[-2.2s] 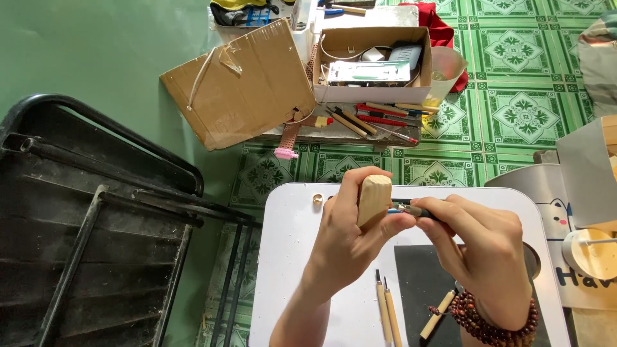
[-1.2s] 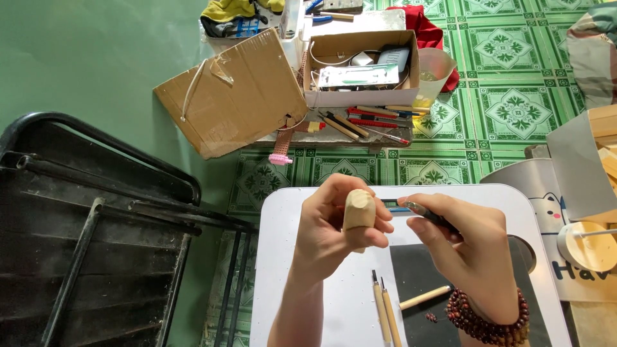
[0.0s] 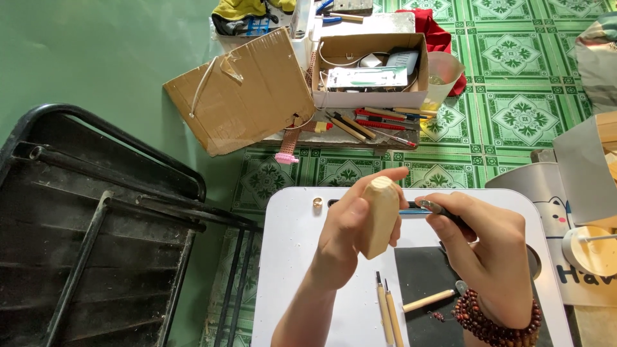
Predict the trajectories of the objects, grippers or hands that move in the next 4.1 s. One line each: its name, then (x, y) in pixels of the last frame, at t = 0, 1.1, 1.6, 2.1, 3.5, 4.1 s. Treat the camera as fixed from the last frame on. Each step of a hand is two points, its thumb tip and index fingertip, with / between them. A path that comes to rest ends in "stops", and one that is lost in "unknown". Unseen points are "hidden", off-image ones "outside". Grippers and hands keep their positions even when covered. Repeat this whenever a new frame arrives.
pale wooden carving block: (379, 217) (386, 210) (351, 257) (338, 311) (420, 261) (391, 280)
dark-handled metal carving knife: (440, 211) (464, 220) (443, 250) (380, 278) (449, 251) (417, 271)
left hand: (365, 201)/(404, 174) (381, 213)/(388, 171) (339, 273)/(351, 223) (320, 303)/(342, 268) outside outside
right hand: (435, 214)/(423, 205) (446, 216)/(435, 197) (409, 255)/(399, 231) (370, 304)/(362, 272) (423, 276)/(416, 228) (389, 292)/(387, 259)

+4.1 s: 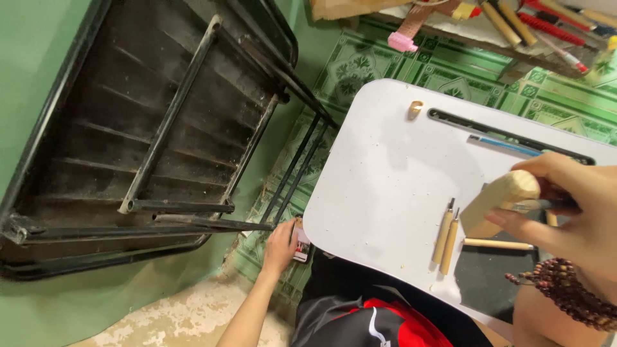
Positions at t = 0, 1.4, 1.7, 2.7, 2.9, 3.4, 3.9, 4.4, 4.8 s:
pale wooden carving block: (498, 203) (601, 101) (585, 76) (596, 78) (588, 80) (589, 70) (578, 71) (565, 70) (576, 61)
dark-handled metal carving knife: (542, 204) outside outside outside outside (610, 96) (604, 96) (600, 89) (596, 90)
left hand: (295, 232)/(294, 221) (603, 95)/(604, 57) (592, 85)/(591, 46) outside outside/(609, 55) outside outside/(595, 66) outside/(582, 75) outside/(599, 51)
right hand: (491, 214)/(505, 181) outside outside outside outside outside outside outside outside

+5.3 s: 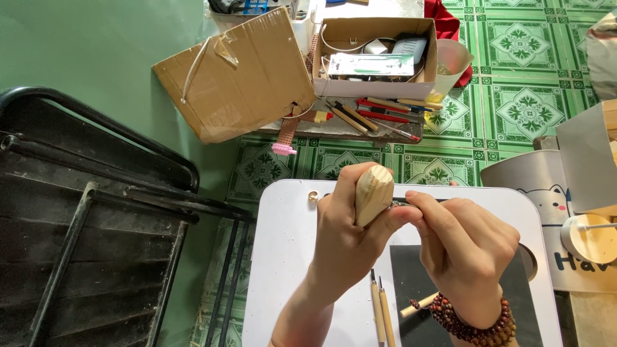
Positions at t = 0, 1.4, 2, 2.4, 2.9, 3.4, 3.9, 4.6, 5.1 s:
pale wooden carving block: (373, 195) (374, 195) (371, 197) (374, 197) (373, 197) (378, 200) (375, 204) (376, 203) (385, 191)
dark-handled metal carving knife: (400, 203) (402, 202) (400, 201) (410, 204) (425, 208) (405, 209) (405, 211) (408, 209) (441, 193)
left hand: (412, 212)/(382, 182) (410, 213)/(386, 176) (413, 212)/(387, 189) (415, 216)/(393, 187) (419, 219)/(389, 185) (415, 222)/(387, 188) (417, 220)/(384, 193) (418, 223)/(390, 193) (407, 210)/(385, 154)
right hand: (412, 211)/(413, 196) (411, 211)/(413, 195) (411, 213)/(411, 197) (416, 211)/(413, 194) (435, 208)/(427, 199) (410, 218)/(416, 203) (411, 218)/(417, 203) (416, 216)/(415, 197) (445, 196)/(437, 187)

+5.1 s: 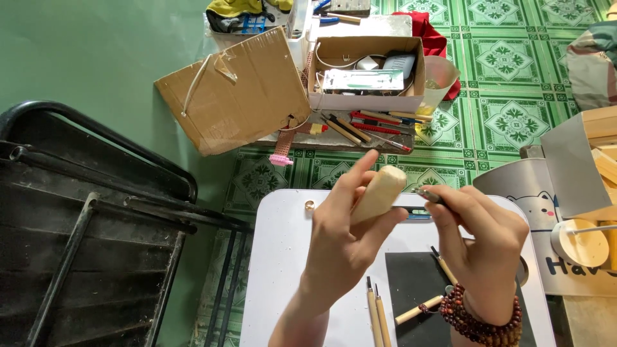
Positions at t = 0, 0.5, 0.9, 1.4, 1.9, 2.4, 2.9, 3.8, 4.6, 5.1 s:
pale wooden carving block: (379, 195) (378, 204) (379, 207) (390, 213) (390, 214) (398, 209) (392, 199) (387, 208) (373, 207) (372, 205)
dark-handled metal carving knife: (432, 197) (445, 192) (445, 194) (450, 195) (450, 199) (440, 207) (428, 216) (414, 222) (391, 222) (389, 217)
left hand: (400, 213)/(378, 160) (411, 222)/(366, 190) (411, 223)/(370, 190) (416, 231)/(386, 195) (417, 232)/(386, 197) (410, 227)/(401, 186) (397, 217)/(393, 172) (410, 225)/(392, 183) (415, 228)/(386, 196) (411, 222)/(381, 196)
right hand: (435, 200)/(427, 192) (447, 196)/(439, 187) (447, 198)/(440, 190) (451, 199)/(444, 191) (451, 205)/(440, 190) (445, 212)/(432, 199) (432, 219)/(423, 204) (414, 225)/(416, 213) (409, 232)/(400, 224) (407, 224)/(400, 218)

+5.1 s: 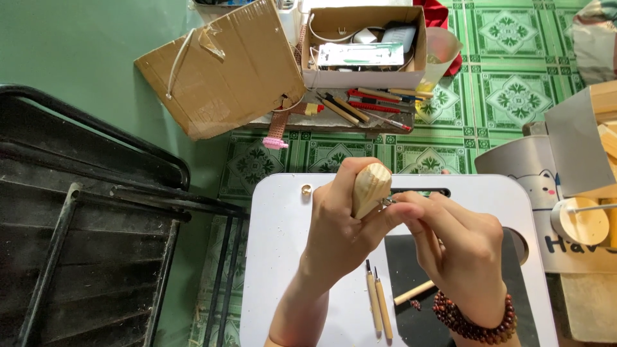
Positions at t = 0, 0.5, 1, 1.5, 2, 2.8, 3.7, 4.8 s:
dark-handled metal carving knife: (389, 201) (386, 200) (405, 206) (393, 209) (392, 202) (395, 205) (393, 208) (391, 209)
left hand: (413, 208)/(380, 180) (408, 206)/(376, 183) (413, 224)/(375, 196) (417, 222)/(383, 180) (415, 213)/(379, 184) (415, 217)/(377, 191) (413, 218)/(383, 180) (411, 218)/(383, 185)

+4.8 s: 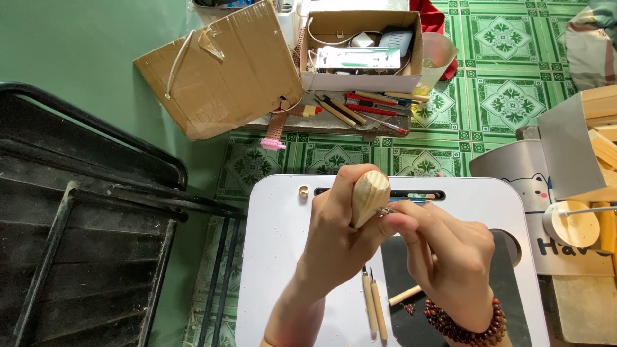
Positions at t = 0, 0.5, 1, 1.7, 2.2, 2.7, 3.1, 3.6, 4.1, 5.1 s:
left hand: (405, 220)/(379, 187) (407, 220)/(376, 190) (407, 222)/(378, 187) (406, 217)/(374, 200) (410, 229)/(380, 188) (408, 223)/(382, 188) (412, 223)/(378, 197) (412, 224)/(376, 208) (411, 235)/(390, 185) (411, 230)/(383, 197)

